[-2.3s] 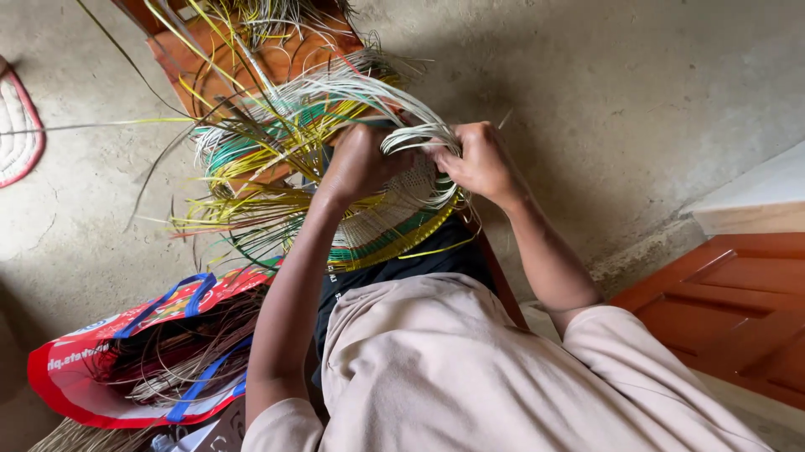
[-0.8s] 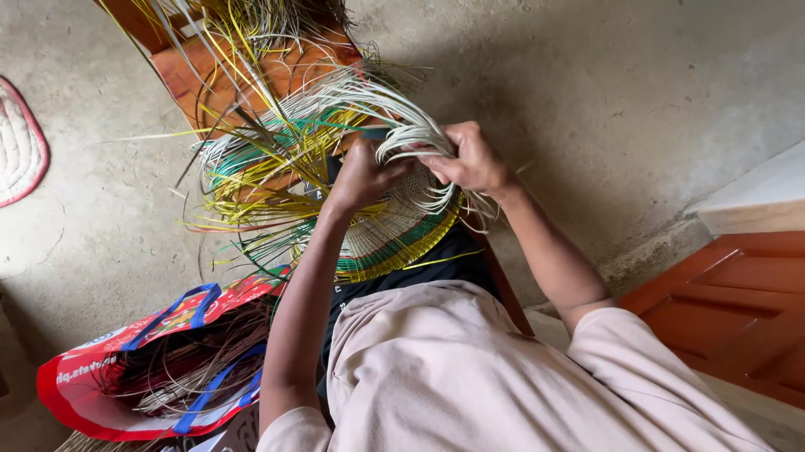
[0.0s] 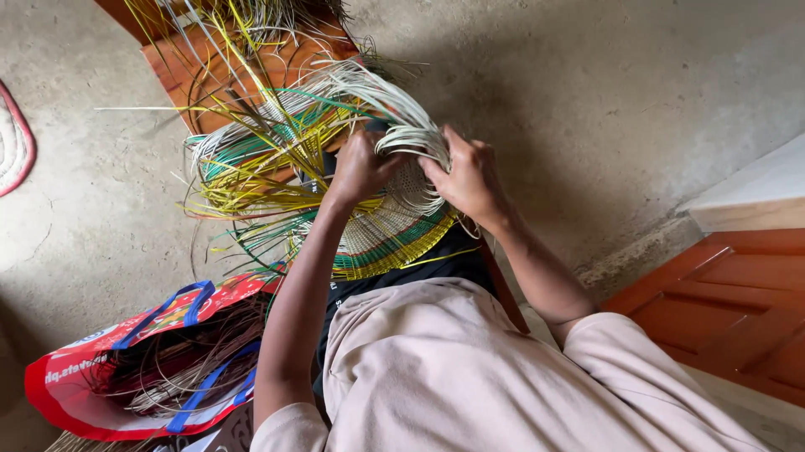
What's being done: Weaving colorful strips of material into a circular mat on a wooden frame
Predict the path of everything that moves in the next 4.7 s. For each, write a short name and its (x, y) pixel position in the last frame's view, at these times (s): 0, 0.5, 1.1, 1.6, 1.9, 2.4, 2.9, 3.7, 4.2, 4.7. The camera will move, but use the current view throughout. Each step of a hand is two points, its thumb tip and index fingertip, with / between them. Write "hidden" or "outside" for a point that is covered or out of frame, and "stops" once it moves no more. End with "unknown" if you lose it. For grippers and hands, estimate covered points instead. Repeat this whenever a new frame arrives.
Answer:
bundle of white strips: (413, 123) (403, 133) (401, 125) (403, 132) (404, 128) (403, 109) (393, 135) (413, 112) (419, 99) (404, 91)
left hand: (406, 158)/(390, 158) (393, 152)/(390, 157) (400, 150)/(398, 141) (400, 148)/(384, 155) (406, 152)/(390, 150) (407, 142)/(405, 126) (399, 147)/(395, 146) (405, 136)/(376, 155) (410, 121)/(388, 134) (408, 127)/(404, 129)
right hand: (418, 161)/(432, 156) (425, 159)/(442, 165) (399, 148)/(423, 155) (412, 165)/(451, 176) (409, 155)/(433, 161) (406, 133)/(425, 130) (397, 171)/(422, 166) (418, 155)/(428, 158) (427, 126)/(436, 134) (408, 109)/(414, 117)

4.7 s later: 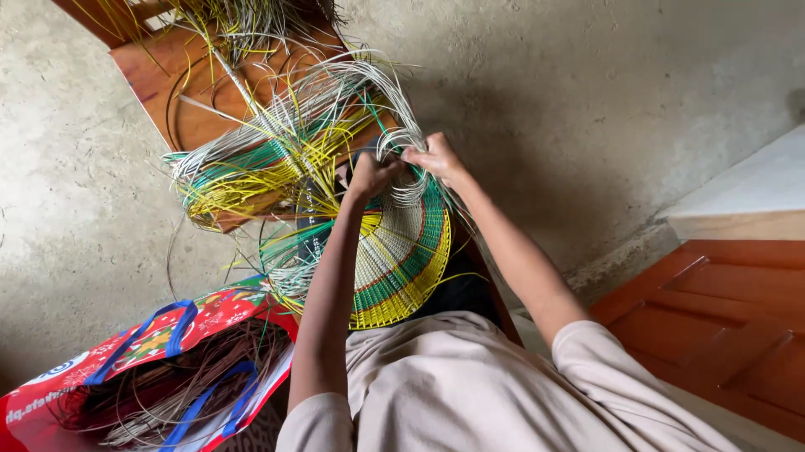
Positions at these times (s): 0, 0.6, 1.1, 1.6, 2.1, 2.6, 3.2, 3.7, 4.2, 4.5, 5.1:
circular woven mat: (384, 249) (381, 250) (379, 255) (381, 256) (378, 254) (375, 259) (375, 258) (369, 257) (368, 248) stops
bundle of white strips: (402, 133) (392, 139) (395, 141) (399, 140) (386, 136) (384, 147) (389, 142) (391, 149) (402, 132) (397, 133) (430, 110)
left hand: (406, 166)/(402, 168) (390, 166)/(387, 172) (388, 170)/(385, 177) (393, 177)/(386, 185) (389, 174)/(386, 178) (386, 172)/(384, 177) (393, 177)/(385, 177) (383, 173)/(377, 154) (396, 152)/(397, 132) (373, 137)/(376, 118) (404, 101)/(402, 66)
right hand: (406, 151)/(412, 158) (389, 166)/(399, 158) (390, 169)/(403, 169) (404, 169)/(414, 171) (389, 156)/(396, 159) (387, 171)/(396, 172) (389, 160)/(400, 175) (394, 180)/(396, 173) (401, 177)/(402, 163) (413, 187)/(418, 175) (426, 160)/(423, 143)

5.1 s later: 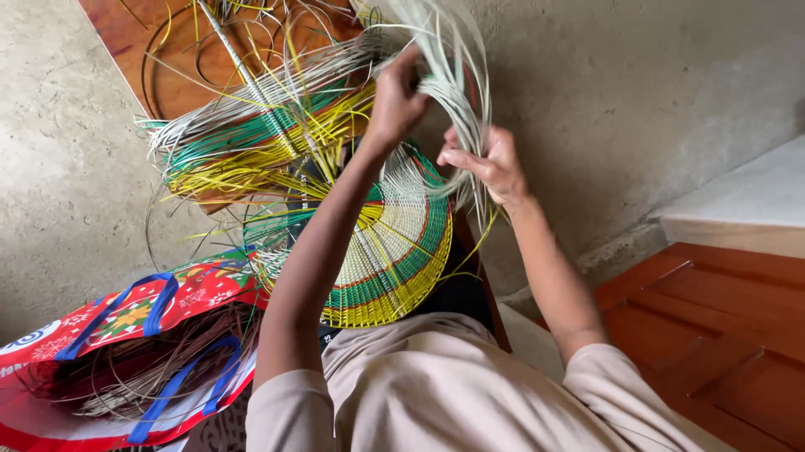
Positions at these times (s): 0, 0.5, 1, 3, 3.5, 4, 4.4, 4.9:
circular woven mat: (380, 241) (380, 241) (380, 241) (360, 258) (360, 253) (361, 253) (366, 256) (368, 255)
bundle of white strips: (458, 107) (440, 111) (404, 143) (370, 155) (377, 151) (351, 141) (347, 125) (323, 131)
left hand: (428, 90)/(430, 50) (354, 72)/(354, 70) (317, 58)/(323, 70) (377, 175)/(371, 180) (383, 169)/(374, 175) (193, 31)/(201, 33) (412, 138)/(413, 141) (389, 149)/(388, 148)
right hand: (449, 164)/(447, 145) (479, 195)/(476, 181) (472, 236)/(470, 228) unknown

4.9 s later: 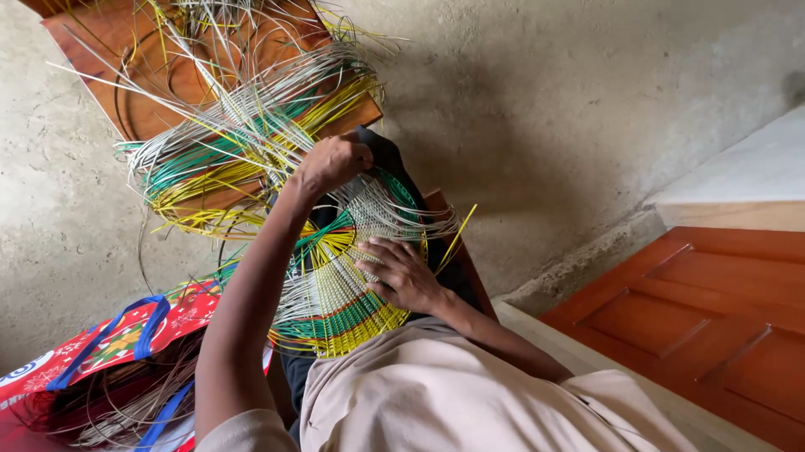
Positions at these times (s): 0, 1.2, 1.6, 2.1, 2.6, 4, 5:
circular woven mat: (350, 274) (359, 265) (355, 258) (357, 258) (357, 256) (356, 265) (360, 267)
bundle of white strips: (302, 153) (288, 143) (292, 139) (291, 134) (286, 133) (279, 144) (282, 152)
left hand: (369, 166)/(368, 164) (374, 152)/(367, 146) (374, 177)/(381, 158) (383, 179)/(385, 164) (381, 160)/(383, 157) (386, 161)/(377, 164) (390, 159)/(375, 167)
right hand: (365, 283)/(356, 265) (382, 146)/(381, 153) (479, 86)/(472, 94) (390, 156)/(385, 159) (397, 148)/(405, 155) (416, 113)/(414, 123) (410, 120)/(406, 132)

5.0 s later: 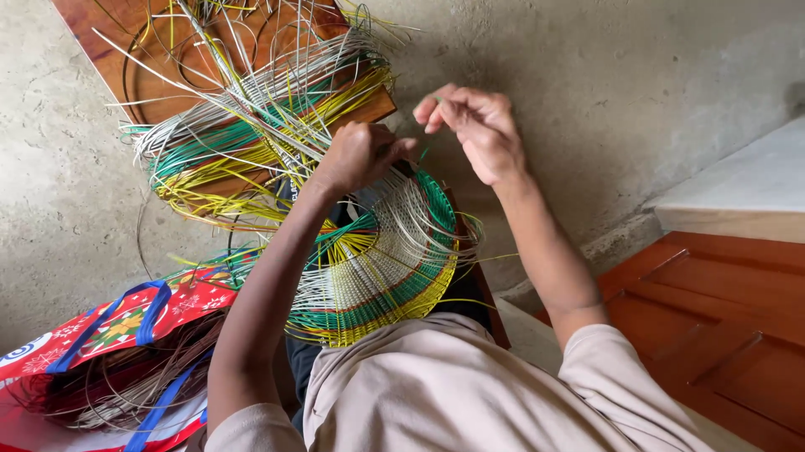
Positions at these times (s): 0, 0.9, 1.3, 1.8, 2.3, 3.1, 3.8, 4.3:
bundle of white strips: (302, 141) (311, 131) (319, 141) (351, 155) stops
left hand: (409, 152)/(391, 159) (408, 162)/(403, 140) (399, 169)/(394, 168) (361, 211)/(359, 215) (362, 212)/(363, 217) (308, 173)/(318, 188) (355, 200)/(351, 204) (358, 206)/(357, 211)
right hand: (436, 113)/(430, 125) (419, 88)/(413, 95) (403, 152)/(397, 145) (421, 170)/(414, 162) (407, 161)/(407, 162) (366, 175)/(367, 181) (370, 182)/(365, 183) (371, 180)/(376, 180)

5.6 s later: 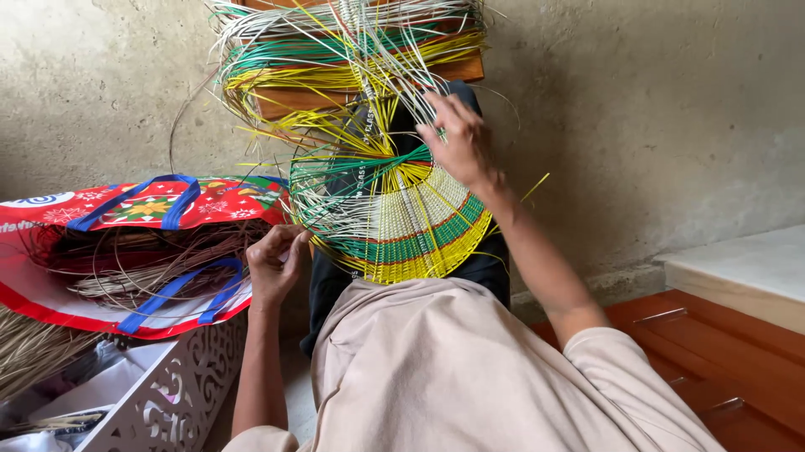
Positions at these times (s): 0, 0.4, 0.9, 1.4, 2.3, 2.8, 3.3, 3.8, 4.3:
circular woven mat: (400, 203) (409, 205) (408, 206) (405, 204) (410, 197) (415, 195) (412, 198) (398, 199) (413, 197)
left hand: (307, 237)/(306, 242) (316, 253)/(314, 261) (303, 263)/(297, 269) (304, 268)/(300, 272) (328, 255)/(327, 252) (338, 246)/(329, 240) (336, 245)/(325, 239) (309, 241)/(315, 235) (337, 233)/(341, 230)
right hand: (418, 131)/(419, 106) (325, 263)/(316, 262) (326, 262)/(326, 261) (326, 262)/(320, 249) (330, 245)/(329, 245) (335, 238)/(342, 246) (342, 243)/(352, 252) (299, 271)/(306, 276) (341, 235)/(329, 231)

